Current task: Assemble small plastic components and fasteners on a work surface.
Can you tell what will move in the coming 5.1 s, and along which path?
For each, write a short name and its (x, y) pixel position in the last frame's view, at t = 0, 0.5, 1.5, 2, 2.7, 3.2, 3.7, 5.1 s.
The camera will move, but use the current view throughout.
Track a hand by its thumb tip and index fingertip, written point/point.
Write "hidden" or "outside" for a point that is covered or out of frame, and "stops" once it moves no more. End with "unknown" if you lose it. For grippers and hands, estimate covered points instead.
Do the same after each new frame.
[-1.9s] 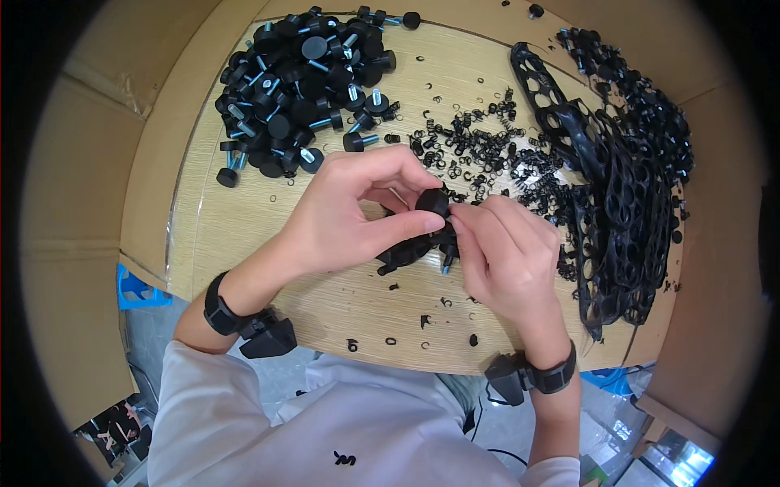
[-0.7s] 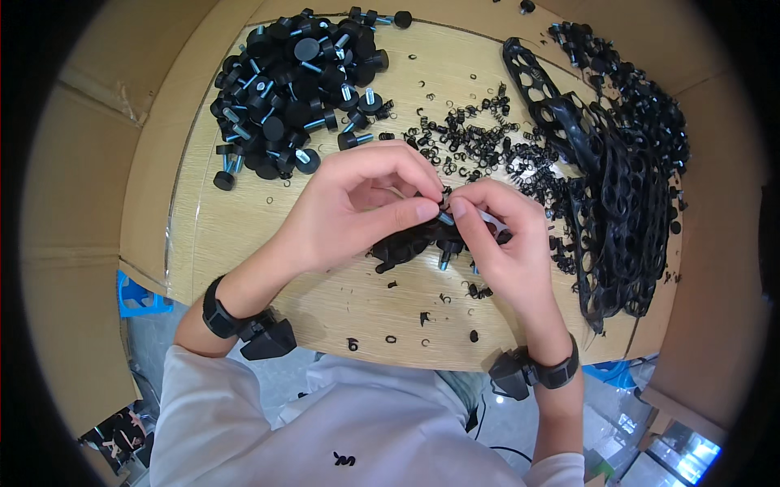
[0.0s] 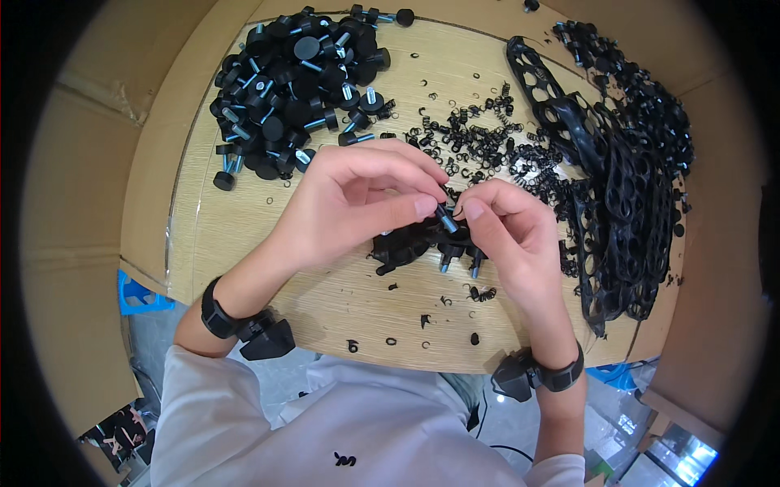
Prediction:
black rubber foot with threaded bolt: (444, 215) (445, 212) (431, 213) (427, 214) stops
small white tweezers: hidden hidden hidden (485, 236) (478, 238) (477, 237) (477, 237) (462, 241)
left hand: (421, 211)/(444, 179) (423, 228)/(451, 177) (421, 236)/(441, 197) (423, 235)/(444, 198) (423, 234)/(442, 211) (421, 232)/(442, 206) (422, 232)/(441, 208) (423, 233)/(437, 213)
right hand: (468, 206)/(456, 212) (470, 208)/(457, 215) (456, 214)/(446, 216) (444, 224)/(442, 227) (441, 231)/(443, 232) (441, 229)/(443, 231) (442, 231)/(443, 232) (439, 237)/(441, 236)

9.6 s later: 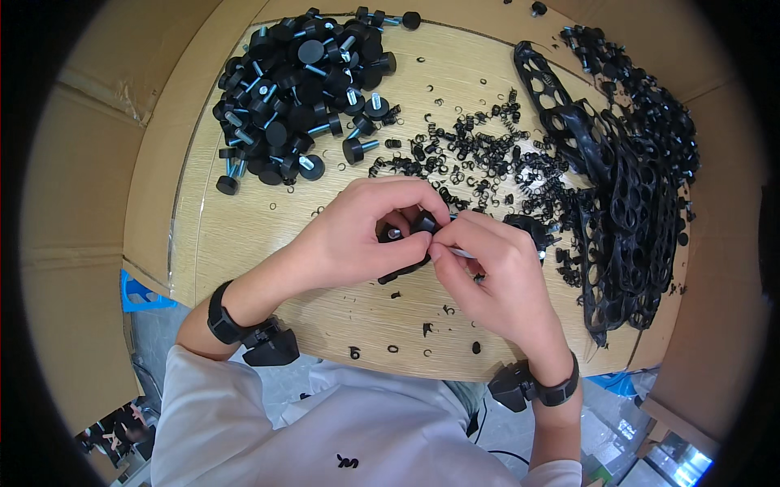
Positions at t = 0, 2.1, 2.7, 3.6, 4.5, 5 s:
black rubber foot with threaded bolt: (425, 223) (425, 225) (437, 210) (437, 222) (451, 225) (442, 230)
small white tweezers: (462, 252) (459, 254) (498, 243) (477, 230) (503, 240) (500, 250)
left hand: (418, 241)/(441, 226) (418, 241)/(439, 227) (435, 229)/(447, 197) (434, 241)/(444, 210) (430, 239)/(440, 201) (437, 252)/(448, 214)
right hand: (443, 249)/(445, 246) (439, 254)/(449, 254) (460, 223)/(459, 217) (458, 230)/(459, 214) (456, 239)/(466, 214) (460, 245)/(465, 239)

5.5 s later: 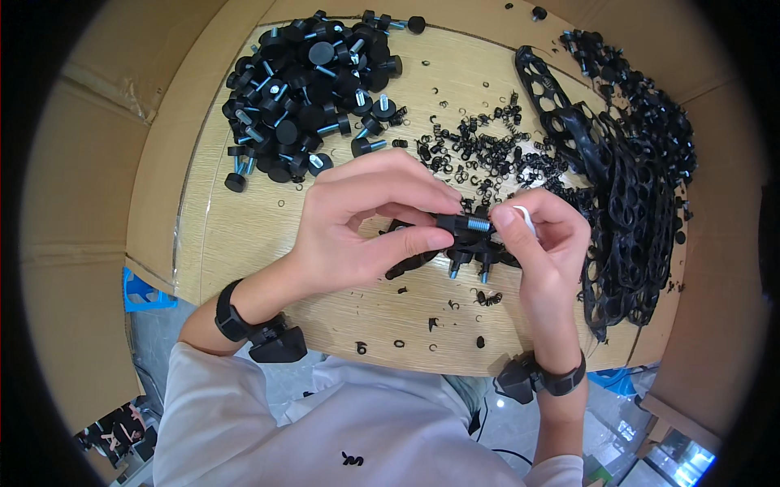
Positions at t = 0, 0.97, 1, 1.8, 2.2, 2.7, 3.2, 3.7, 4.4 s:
black rubber foot with threaded bolt: (459, 225) (468, 234) (468, 236) (469, 235) (475, 250) (467, 228) (260, 27) (256, 70) hidden
small white tweezers: (525, 218) hidden hidden (517, 273) (535, 247) (609, 205) (604, 202) (600, 225) (497, 257)
crumpled black rubber molding strip with bolts: (461, 246) (461, 246) (461, 246) (461, 246) (461, 246) (461, 246) (461, 246) (461, 246) (481, 251)
left hand: (445, 248)/(452, 209) (448, 247)/(464, 217) (448, 248)/(464, 219) (452, 249)/(466, 216) (456, 263)/(472, 233) (454, 244)/(468, 215) (264, 41)/(271, 1) (266, 80)/(255, 60) (296, 120)/(298, 91)
right hand: (496, 213)/(496, 224) (740, 295)/(736, 295) (741, 299)/(737, 298) (500, 253)/(494, 225) (501, 247)/(501, 239) (588, 195)/(592, 163) (581, 197)/(585, 168) (577, 225)/(582, 192) (485, 276)/(498, 258)

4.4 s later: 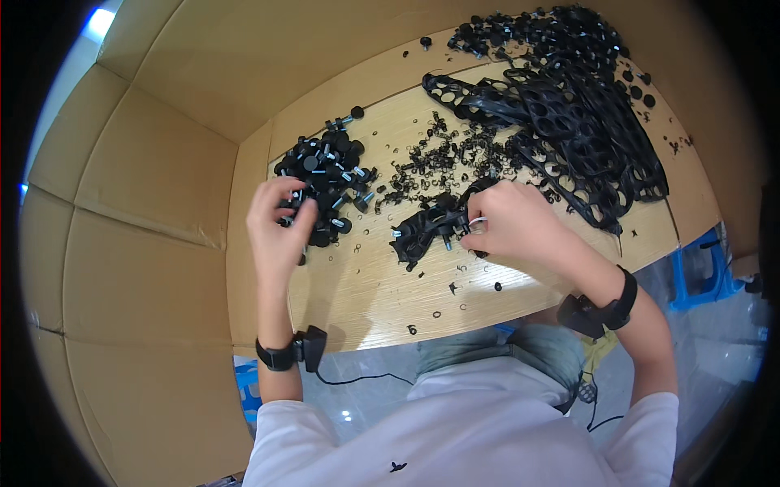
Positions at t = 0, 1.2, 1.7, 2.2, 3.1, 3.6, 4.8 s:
black rubber foot with threaded bolt: hidden hidden (449, 201) (453, 192) (429, 224) (424, 231) (417, 228)
small white tweezers: (477, 222) (464, 222) (473, 202) (480, 188) (446, 206) (456, 208) (454, 205)
crumpled black rubber molding strip with bolts: (446, 219) (439, 217) (433, 211) stops
left hand: (309, 203)/(303, 189) (435, 204)/(431, 203) (424, 193)/(419, 197) (441, 207)/(442, 178) (429, 241)/(429, 212) (428, 246)/(426, 216) (425, 239)/(409, 214)
right hand: (475, 239)/(480, 222) (453, 234)/(467, 224) (471, 217)/(472, 207) (468, 205)/(470, 194) (439, 223)/(456, 229) (439, 225)/(442, 229) (434, 214)/(437, 219)

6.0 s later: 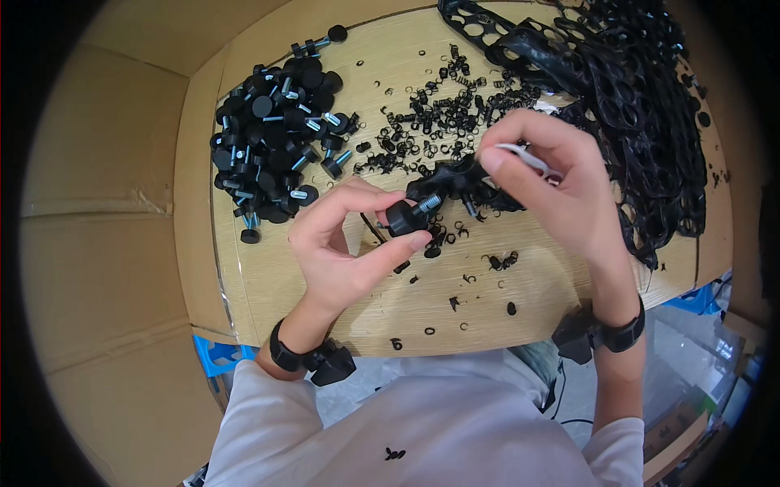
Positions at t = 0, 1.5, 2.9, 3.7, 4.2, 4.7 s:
black rubber foot with threaded bolt: (409, 215) (419, 221) (402, 217) (291, 154) (401, 205) (423, 219)
small white tweezers: (529, 158) (550, 174) (755, 194) (761, 200) (698, 110) (469, 211)
left hand: (420, 237)/(398, 202) (428, 250)/(413, 210) (409, 243)/(388, 205) (293, 173)/(282, 145) (403, 230)/(388, 182) (426, 239)/(416, 209)
right hand: (490, 153)/(487, 149) (497, 199)/(512, 203) (748, 163)/(742, 169) (752, 165)/(748, 170) (661, 76)/(650, 58) (460, 212)/(432, 195)

